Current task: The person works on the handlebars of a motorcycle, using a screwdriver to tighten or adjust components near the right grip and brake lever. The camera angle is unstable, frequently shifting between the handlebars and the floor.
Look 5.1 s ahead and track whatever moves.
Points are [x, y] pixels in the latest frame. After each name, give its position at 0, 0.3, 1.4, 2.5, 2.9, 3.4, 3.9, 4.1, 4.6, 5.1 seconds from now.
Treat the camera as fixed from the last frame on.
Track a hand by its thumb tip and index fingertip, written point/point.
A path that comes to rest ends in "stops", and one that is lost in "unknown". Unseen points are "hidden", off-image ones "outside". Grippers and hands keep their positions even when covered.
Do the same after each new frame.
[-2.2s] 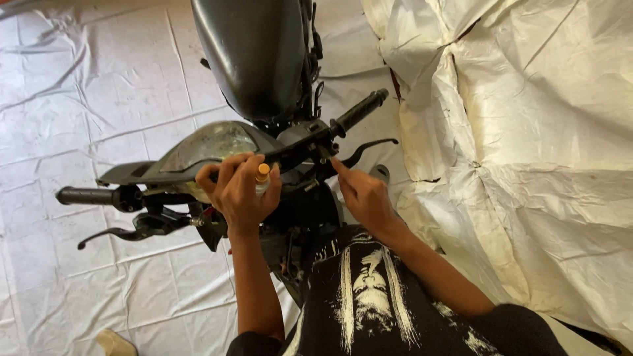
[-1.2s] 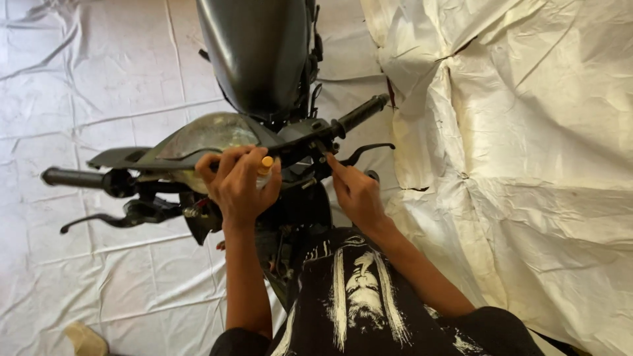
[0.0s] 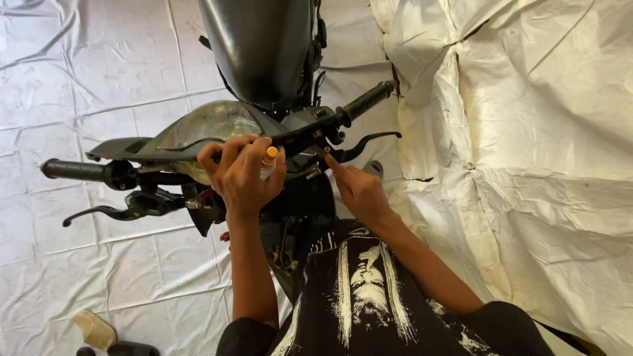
small clear spray bottle with orange cap: [269, 161] [270, 164] [269, 164] [266, 163] [259, 166] [267, 185] [339, 191] [332, 204] [327, 202] [324, 202]
small toothbrush-like brush: [323, 152] [325, 159] [333, 168] [364, 158] [349, 153] [392, 140] [375, 149] [383, 140] [355, 151] [344, 153]
left hand: [283, 145]/[269, 138] [285, 147]/[271, 140] [283, 151]/[268, 141] [283, 149]/[269, 141] [278, 150]/[261, 143] [288, 166]/[268, 163] [346, 189]/[348, 191] [327, 174]/[336, 199] [313, 173]/[328, 194] [315, 179]/[327, 199]
right hand: [338, 174]/[324, 158] [337, 176]/[324, 159] [341, 180]/[344, 186] [367, 171]/[360, 157] [358, 174]/[352, 157] [391, 160]/[392, 141] [372, 163]/[372, 147] [385, 162]/[384, 144] [360, 169]/[352, 161] [354, 175]/[346, 160]

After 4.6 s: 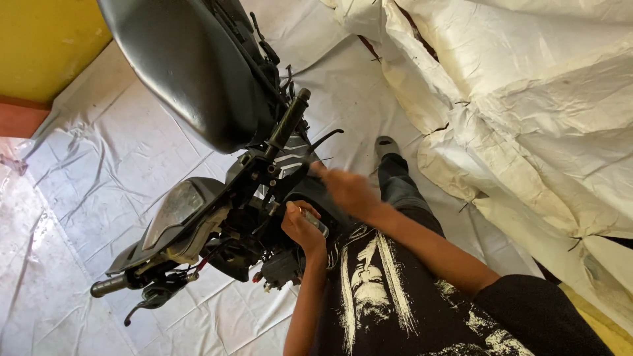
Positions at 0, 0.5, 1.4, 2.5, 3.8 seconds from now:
small toothbrush-like brush: [314, 164] [302, 174] [333, 142] [308, 171] [314, 162]
left hand: [286, 203]/[313, 212] [291, 208]/[315, 216] [297, 209]/[314, 223] [301, 204]/[319, 218] [302, 213]/[322, 223]
right hand: [325, 178]/[317, 174] [321, 187]/[307, 178] [343, 160]/[332, 145] [331, 180]/[309, 167] [317, 166]/[313, 167]

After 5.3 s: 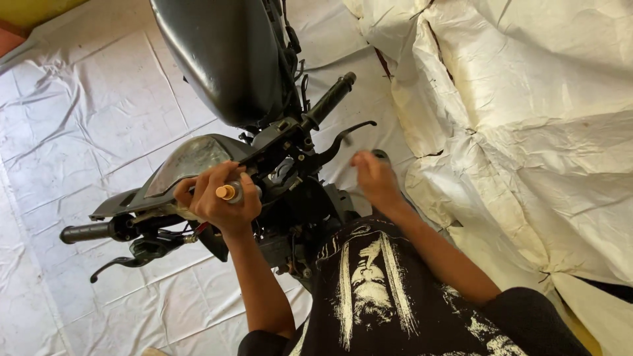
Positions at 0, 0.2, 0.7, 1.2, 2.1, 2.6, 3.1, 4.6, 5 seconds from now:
small clear spray bottle with orange cap: [231, 193] [230, 190] [233, 191] [235, 191] [278, 210] [372, 177] [372, 185] [354, 176] [351, 178]
small toothbrush-like brush: [350, 150] [326, 166] [354, 143] [336, 171] [366, 144] [370, 124] [355, 119] [358, 117] [361, 119]
black motorcycle handlebar with instrument panel: [206, 178] [200, 177] [202, 177] [202, 178] [213, 173] [232, 135] stops
left hand: [247, 170]/[241, 167] [243, 169]/[240, 165] [246, 170]/[240, 170] [245, 169]/[242, 171] [278, 223]/[286, 205] [366, 172]/[359, 173] [338, 209]/[356, 188] [334, 160]/[353, 175] [335, 165]/[350, 177]
right hand: [357, 158]/[354, 166] [330, 176]/[332, 181] [354, 155]/[353, 165] [340, 167]/[343, 175] [371, 150]/[371, 161] [378, 116]/[384, 130] [361, 109]/[370, 122] [365, 107]/[370, 118] [366, 108]/[374, 118]

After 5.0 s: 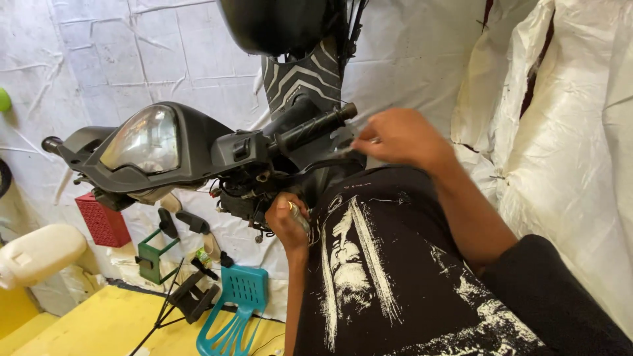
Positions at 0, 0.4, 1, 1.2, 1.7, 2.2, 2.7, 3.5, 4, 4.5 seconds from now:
small clear spray bottle with orange cap: [299, 216] [303, 214] [305, 210] [306, 214] [279, 217] [185, 238] [146, 209] [170, 211] [174, 211] [176, 208]
small toothbrush-like brush: [345, 149] [337, 158] [342, 161] [327, 165] [330, 164] [321, 171] [334, 153] [342, 159] [358, 156] [365, 155]
black motorcycle handlebar with instrument panel: [166, 156] [166, 156] [166, 156] [166, 156] [166, 156] [166, 156] [143, 171] [161, 177] [164, 172] [168, 170]
left hand: [286, 199]/[302, 208] [287, 196]/[307, 204] [300, 198]/[312, 210] [295, 201]/[311, 207] [287, 195]/[280, 197] [180, 213]/[186, 223] [168, 191]/[163, 204] [184, 188]/[182, 200] [187, 191]/[185, 204] [193, 191]/[189, 197]
right hand: [355, 144]/[366, 148] [354, 155]/[354, 157] [356, 162]/[359, 164] [342, 165]/[345, 170] [345, 171]/[348, 179] [332, 171]/[341, 173] [341, 151]/[351, 143] [346, 154]/[356, 152] [361, 151]/[366, 152] [362, 153]/[384, 158]

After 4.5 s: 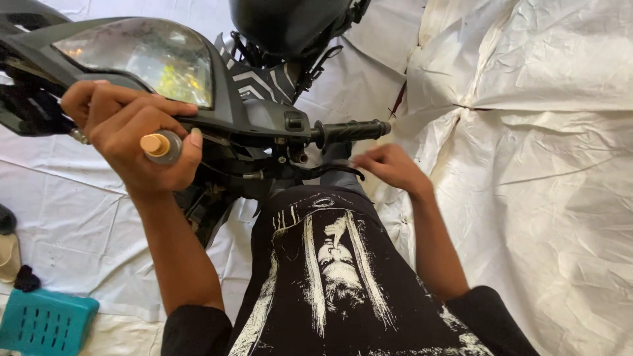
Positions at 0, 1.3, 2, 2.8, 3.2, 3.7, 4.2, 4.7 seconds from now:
small clear spray bottle with orange cap: [161, 146] [150, 145] [144, 129] [140, 130] [142, 132] [137, 140] [146, 134] [142, 132]
small toothbrush-like brush: [349, 164] [359, 166] [363, 174] [353, 163] [351, 164] [351, 171] [322, 155] [322, 156]
black motorcycle handlebar with instrument panel: [170, 91] [171, 89] [190, 75] [191, 72] [190, 74] [178, 83] [177, 76] [170, 73]
left hand: [202, 132]/[186, 138] [188, 120]/[176, 134] [173, 110]/[153, 120] [164, 115]/[151, 116] [170, 116]/[151, 122] [168, 117]/[147, 129] [177, 114]/[157, 125] [176, 111]/[159, 123]
right hand: [356, 161]/[359, 173] [367, 165]/[364, 176] [373, 173]/[362, 188] [362, 168]/[354, 187] [361, 169]/[355, 189] [360, 165]/[357, 179] [333, 156]/[339, 167] [329, 156]/[337, 165]

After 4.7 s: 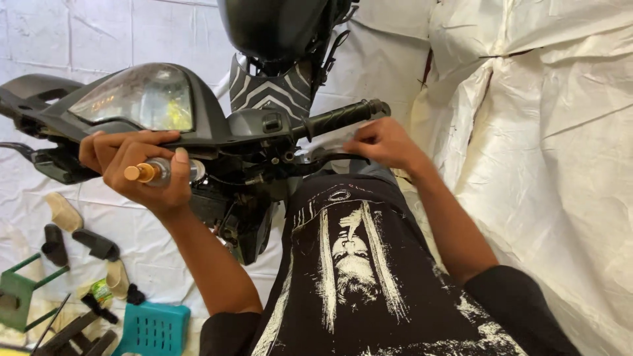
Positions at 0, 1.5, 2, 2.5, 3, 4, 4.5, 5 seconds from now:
small clear spray bottle with orange cap: [161, 172] [163, 170] [156, 173] [159, 171] [160, 172] [161, 181] [162, 182] [278, 193]
small toothbrush-like brush: [337, 150] [371, 155] [373, 159] [377, 164] [373, 158] [336, 155] [346, 155] [367, 141]
left hand: [183, 148]/[174, 161] [177, 149]/[167, 161] [171, 148]/[162, 158] [176, 150]/[165, 162] [181, 152]/[166, 162] [184, 156]/[174, 173] [185, 158]/[176, 177] [298, 193]/[292, 183]
right hand: [343, 149]/[356, 155] [379, 156]/[383, 167] [383, 161]/[380, 169] [386, 166]/[380, 177] [381, 160]/[375, 171] [344, 150]/[356, 155] [357, 150]/[364, 151] [381, 143]/[384, 143]

